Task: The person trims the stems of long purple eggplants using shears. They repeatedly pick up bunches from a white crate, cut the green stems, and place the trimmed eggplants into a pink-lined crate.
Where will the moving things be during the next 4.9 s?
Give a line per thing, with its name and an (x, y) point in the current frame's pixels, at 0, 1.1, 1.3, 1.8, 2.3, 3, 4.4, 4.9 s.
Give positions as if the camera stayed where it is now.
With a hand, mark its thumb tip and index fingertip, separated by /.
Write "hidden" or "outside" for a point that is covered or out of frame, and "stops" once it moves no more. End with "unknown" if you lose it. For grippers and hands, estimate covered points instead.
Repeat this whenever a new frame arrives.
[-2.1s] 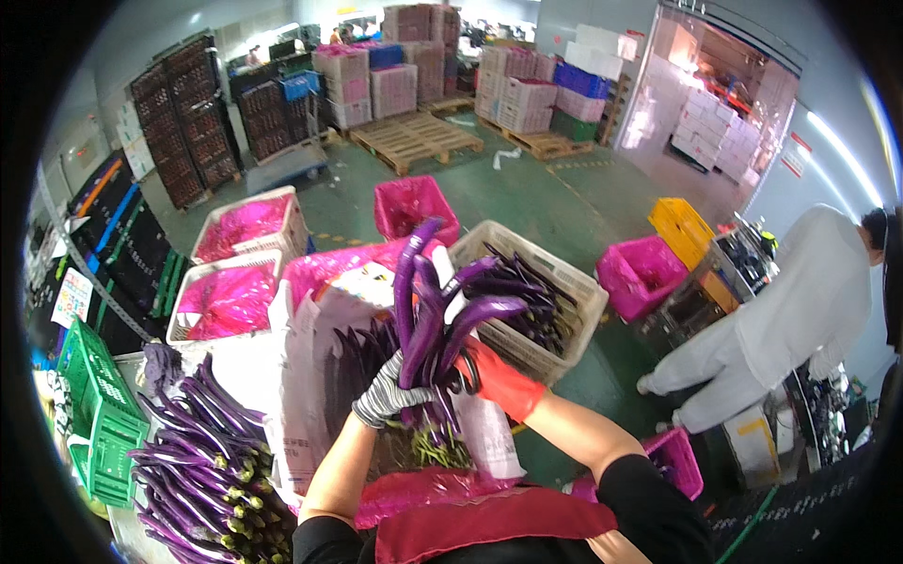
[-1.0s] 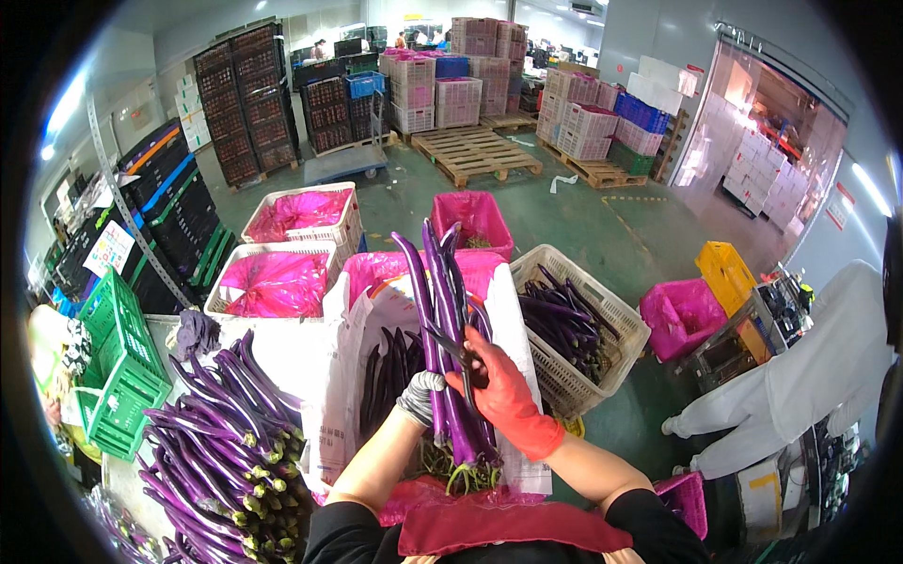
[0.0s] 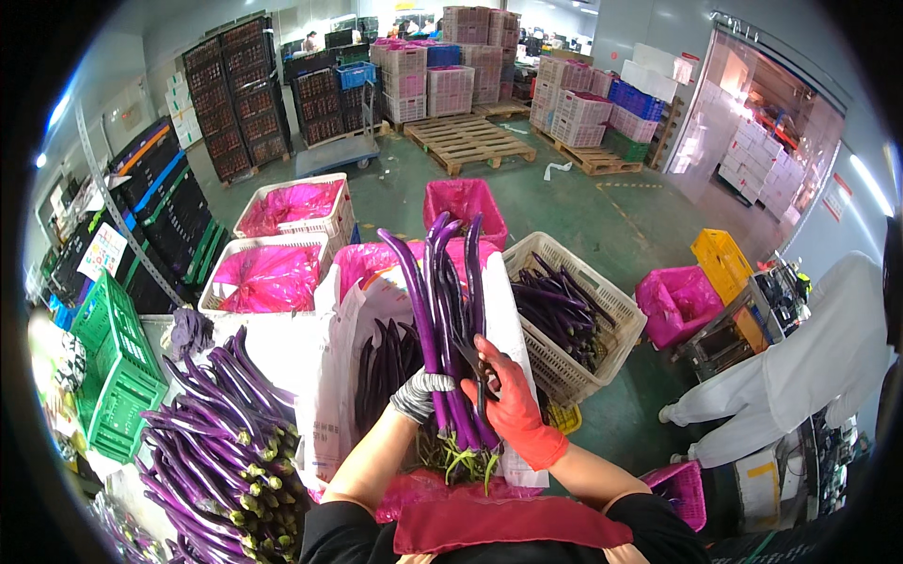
black-handled shears: (480, 372) (632, 393) (682, 456) (615, 397) (483, 323) hidden (570, 368) (481, 388)
bunch of long purple eggplants: (444, 336) (437, 350) (424, 354) (460, 302) (499, 373) (497, 353) (401, 364) (435, 328)
long purple eggplant: (476, 317) (631, 361) (680, 447) hidden hidden hidden hidden hidden
long purple eggplant: hidden hidden hidden hidden (524, 402) (507, 397) (556, 343) hidden
left hand: (453, 386)/(478, 354) (422, 355)/(448, 339) (404, 355)/(423, 339) (468, 370)/(467, 326) (475, 400)/(481, 344) (473, 394)/(446, 334) (401, 349)/(408, 333) (457, 335)/(459, 340)
right hand: (465, 389)/(479, 341) (620, 392)/(639, 367) (668, 457)/(691, 444) (613, 389)/(615, 373) (506, 336)/(475, 330) (480, 341)/(463, 326) (569, 373)/(572, 350) (467, 400)/(474, 352)

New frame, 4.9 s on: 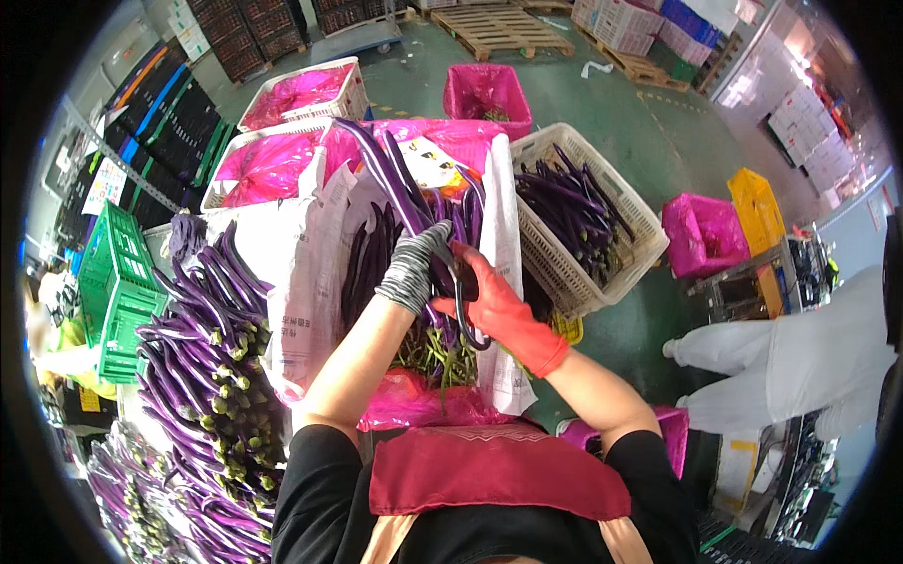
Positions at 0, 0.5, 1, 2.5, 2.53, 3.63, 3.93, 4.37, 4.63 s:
black-handled shears: (460, 289) (506, 261) (510, 281) (481, 304) (478, 311) (506, 314) (488, 324) (481, 335) (496, 324)
bunch of long purple eggplants: (413, 214) (451, 234) (441, 220) (391, 246) (391, 247) (364, 248) (370, 250) (386, 251) (357, 241)
left hand: (438, 225)/(441, 230) (421, 263)/(436, 259) (401, 250)/(405, 246) (365, 263)/(393, 229) (364, 263)/(393, 228) (354, 252)/(372, 247) (355, 250)/(372, 234) (374, 250)/(387, 236) (357, 242)/(367, 234)
right hand: (441, 300)/(456, 246) (494, 282)/(463, 285) (477, 291)/(489, 247) (462, 319)/(453, 281) (460, 320)/(450, 282) (504, 335)/(493, 307) (489, 349)/(475, 320) (477, 358)/(465, 333) (492, 346)/(490, 318)

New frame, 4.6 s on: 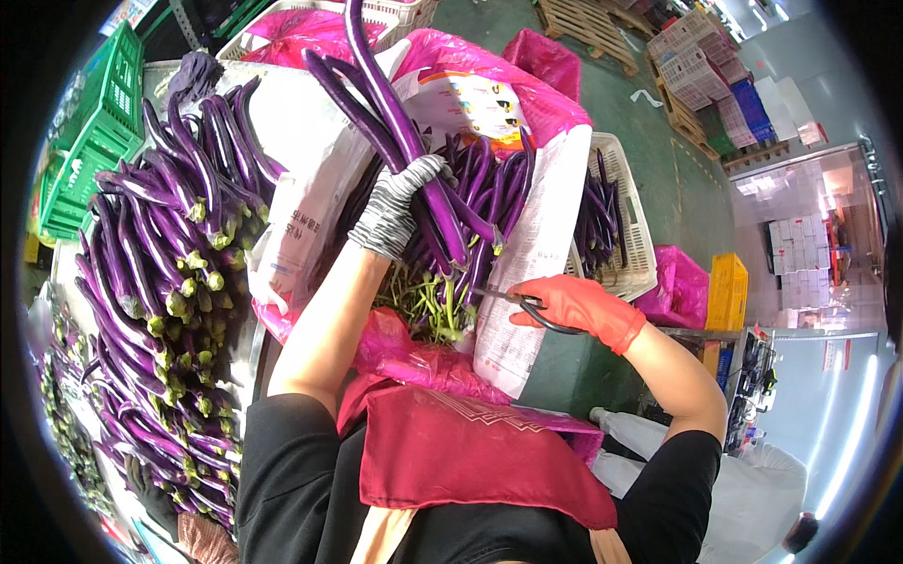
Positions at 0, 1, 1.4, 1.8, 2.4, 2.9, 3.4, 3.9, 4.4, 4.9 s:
black-handled shears: (525, 303) (589, 399) (579, 387) (537, 351) (549, 354) (550, 349) (549, 349) (550, 350) (550, 344) (543, 319)
bunch of long purple eggplants: (405, 155) (602, 218) (596, 211) (596, 211) hidden hidden hidden hidden hidden hidden
bunch of long purple eggplants: hidden hidden (378, 197) (378, 197) (378, 197) (378, 197) (383, 196) (377, 204) (401, 206) (451, 176)
left hand: (435, 161)/(439, 156) (648, 217)/(641, 216) (578, 202)/(578, 190) (396, 219)/(373, 211) (375, 200)/(357, 188) (394, 219)/(362, 194) (397, 221)/(370, 189) (395, 222)/(366, 202) (418, 201)/(415, 215) (470, 209)/(467, 197)
right hand: (517, 324)/(517, 294) (579, 405)/(564, 388) (573, 395)/(556, 381) (518, 356)/(507, 332) (531, 353)/(514, 337) (537, 351)/(518, 334) (538, 350)/(519, 330) (539, 348)/(521, 330) (535, 346)/(515, 330) (525, 318)/(526, 289)

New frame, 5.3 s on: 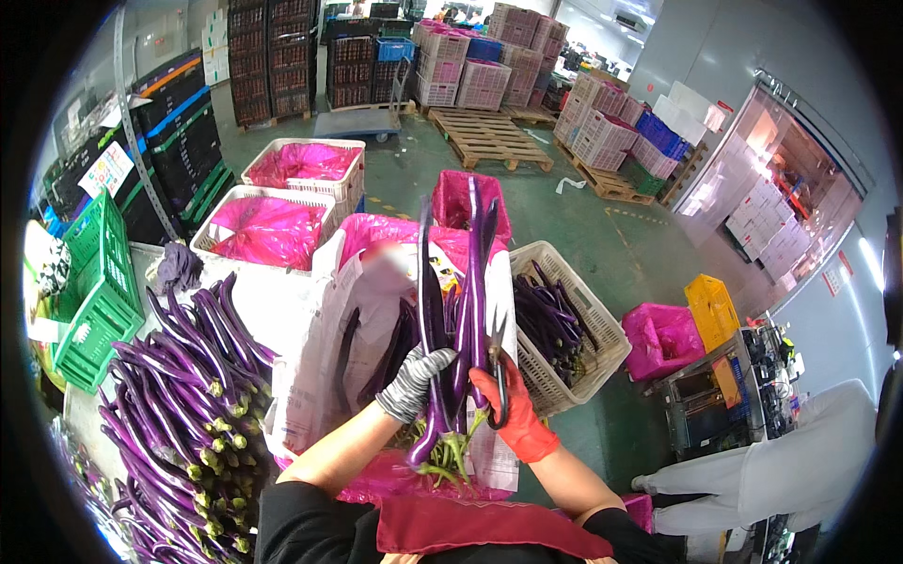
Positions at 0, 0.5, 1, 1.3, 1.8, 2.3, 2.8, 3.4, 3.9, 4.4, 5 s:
black-handled shears: (497, 364) (487, 385) (508, 394) (516, 392) (520, 386) (516, 383) (520, 378) (503, 387) (592, 419) (564, 381) (508, 416)
bunch of long purple eggplants: (454, 324) (444, 325) (436, 323) (437, 320) (441, 348) (444, 331) (448, 331) (428, 343) (415, 347) (406, 337) (398, 326)
long purple eggplant: hidden (471, 295) (466, 297) (471, 293) (487, 297) (486, 299) (491, 301) (463, 315) (559, 368) (526, 379) hidden
left hand: (451, 352)/(458, 345) (446, 371)/(455, 349) (431, 365)/(449, 346) (410, 339)/(438, 326) (422, 372)/(432, 358) (411, 348)/(404, 330) (443, 363)/(442, 353) (444, 362)/(448, 342) (428, 368)/(435, 349) (433, 354)/(433, 334) (417, 321)/(417, 311)
right hand: (469, 376)/(481, 343) (457, 401)/(474, 363) (483, 410)/(466, 378) (489, 415)/(470, 381) (497, 408)/(482, 381) (494, 404)/(481, 375) (495, 398)/(479, 372) (491, 400)/(482, 372) (576, 423)/(576, 413) (560, 371)/(552, 357) (502, 429)/(496, 387)

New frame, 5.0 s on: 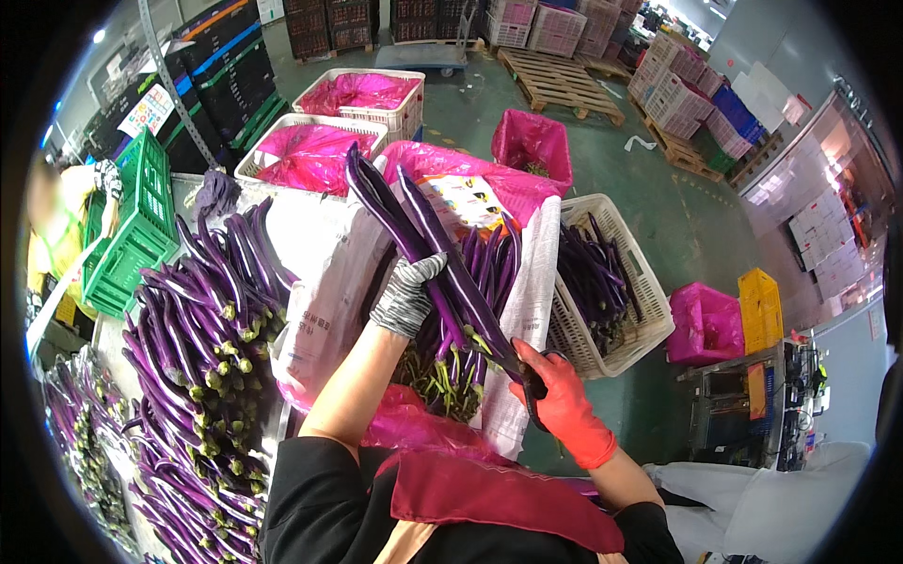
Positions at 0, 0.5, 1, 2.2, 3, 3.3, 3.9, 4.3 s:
black-handled shears: (525, 378) (535, 374) (514, 352) (530, 408) (532, 415) (526, 404) (505, 399) (541, 395)
bunch of long purple eggplants: (429, 261) (415, 265) (442, 271) (430, 288) (455, 298) (448, 304) (428, 278) (436, 267)
left hand: (444, 258)/(448, 246) (411, 248)/(423, 244) (477, 318)/(489, 303) (431, 278)/(448, 264) (458, 320)/(472, 297) (463, 326)/(476, 302) (451, 293)/(453, 285) (454, 283)/(456, 272)
right hand: (517, 390)/(518, 343) (532, 383)/(528, 339) (516, 367)/(510, 322) (547, 422)/(512, 435) (522, 423)/(498, 422) (525, 419)/(486, 406) (495, 400)/(503, 355) (508, 406)/(526, 363)

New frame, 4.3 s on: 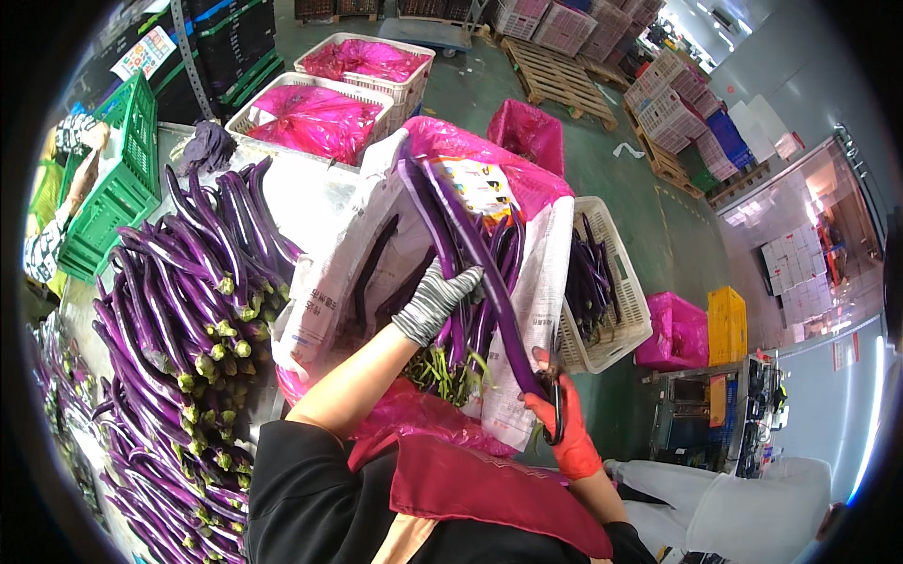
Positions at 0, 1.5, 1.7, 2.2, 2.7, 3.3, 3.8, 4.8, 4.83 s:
black-handled shears: (553, 388) (606, 304) (609, 310) (608, 313) (428, 306) (374, 349) (382, 340) (505, 369) (511, 370)
bunch of long purple eggplants: (459, 254) (531, 323) (522, 316) (514, 259) (256, 281) (233, 318) (233, 318) (283, 251) (295, 244)
left hand: (479, 273)/(477, 260) (491, 305)/(520, 288) (483, 306)/(509, 281) (497, 304)/(481, 262) (277, 283)/(291, 267) (235, 327)/(260, 289) (236, 327)/(257, 298) (281, 258)/(315, 209) (284, 249)/(324, 202)
right hand: (523, 398)/(537, 356) (610, 319)/(591, 285) (613, 320)/(602, 302) (589, 310)/(609, 278) (416, 333)/(402, 300) (381, 368)/(333, 340) (371, 370)/(348, 325) (493, 381)/(463, 355) (500, 380)/(468, 361)

